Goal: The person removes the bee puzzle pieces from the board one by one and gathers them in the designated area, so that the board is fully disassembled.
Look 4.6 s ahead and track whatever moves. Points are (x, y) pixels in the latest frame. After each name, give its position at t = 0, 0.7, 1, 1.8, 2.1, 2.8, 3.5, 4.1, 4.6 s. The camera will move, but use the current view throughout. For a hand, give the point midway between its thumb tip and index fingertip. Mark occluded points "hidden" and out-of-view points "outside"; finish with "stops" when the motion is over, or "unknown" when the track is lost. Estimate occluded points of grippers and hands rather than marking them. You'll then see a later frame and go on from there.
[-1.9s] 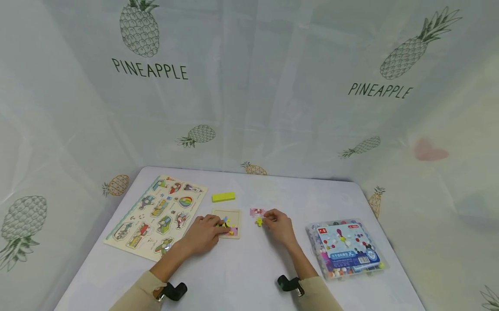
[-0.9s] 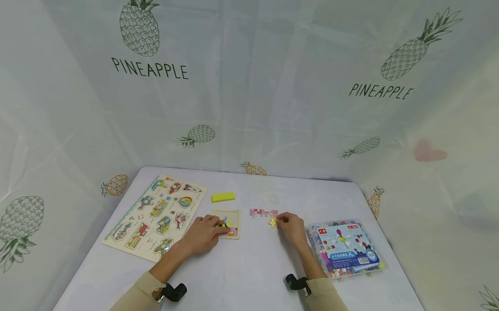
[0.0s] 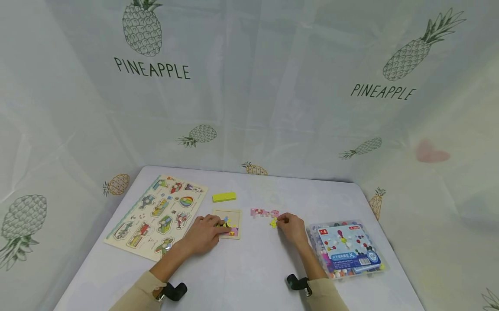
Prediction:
right hand: (280, 224) (279, 225) (279, 224) (260, 220) (237, 224) (229, 226) (229, 223) (228, 223) (236, 220)

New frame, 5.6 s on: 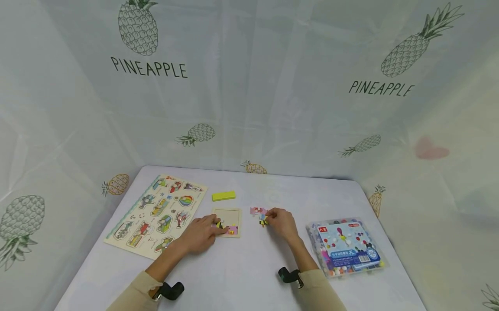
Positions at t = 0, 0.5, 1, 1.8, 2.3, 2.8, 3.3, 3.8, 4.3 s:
right hand: (269, 220) (269, 221) (269, 222) (264, 220) (231, 223) (222, 223) (221, 223) (219, 222) (229, 216)

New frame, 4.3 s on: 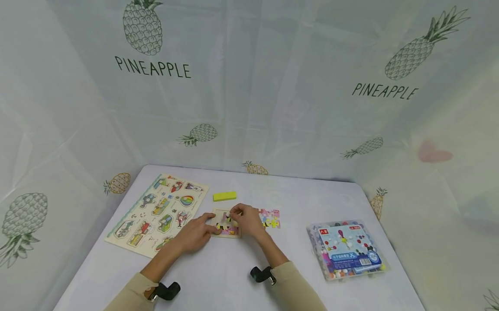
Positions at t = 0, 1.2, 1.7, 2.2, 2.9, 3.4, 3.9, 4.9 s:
pink bee tail puzzle piece: (228, 219) (254, 221) (254, 222) (254, 222) (254, 222) hidden hidden hidden
right hand: (230, 217) (258, 218) (258, 221) (258, 221) (257, 220) (241, 229) (235, 232) (235, 230)

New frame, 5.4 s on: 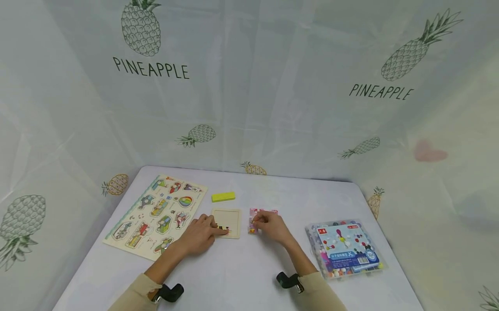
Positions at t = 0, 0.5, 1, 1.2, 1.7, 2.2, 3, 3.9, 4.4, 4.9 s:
pink corner puzzle piece with orange flower: (253, 230) (272, 233) stops
right hand: (255, 226) (274, 231) (277, 231) (277, 231) (279, 228) (277, 231) (277, 231) (237, 231) (226, 233) (226, 234)

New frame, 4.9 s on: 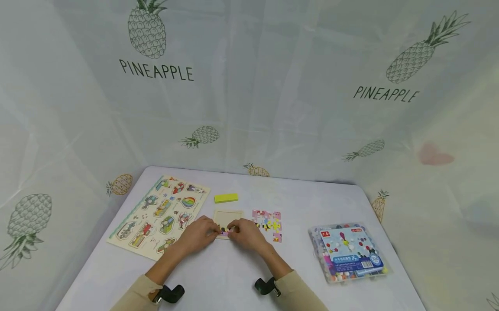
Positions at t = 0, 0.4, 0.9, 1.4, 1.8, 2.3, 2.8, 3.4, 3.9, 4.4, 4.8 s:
pink edge puzzle piece with bee belly: (226, 232) (225, 232) (226, 233) (246, 229) (263, 231) (265, 235) stops
right hand: (229, 235) (229, 234) (230, 235) (250, 229) (266, 232) (269, 236) (270, 236) (269, 235) (240, 235) (222, 232) (220, 233)

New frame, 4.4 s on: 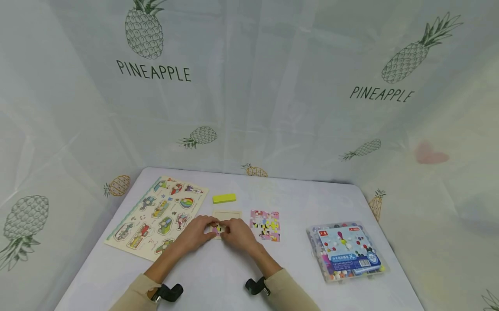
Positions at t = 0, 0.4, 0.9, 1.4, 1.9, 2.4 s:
pink corner puzzle piece with black stripe: (218, 232) (217, 231) (215, 231) (229, 229) (253, 236) (254, 235)
right hand: (220, 232) (218, 233) (217, 230) (229, 229) (254, 235) (254, 233)

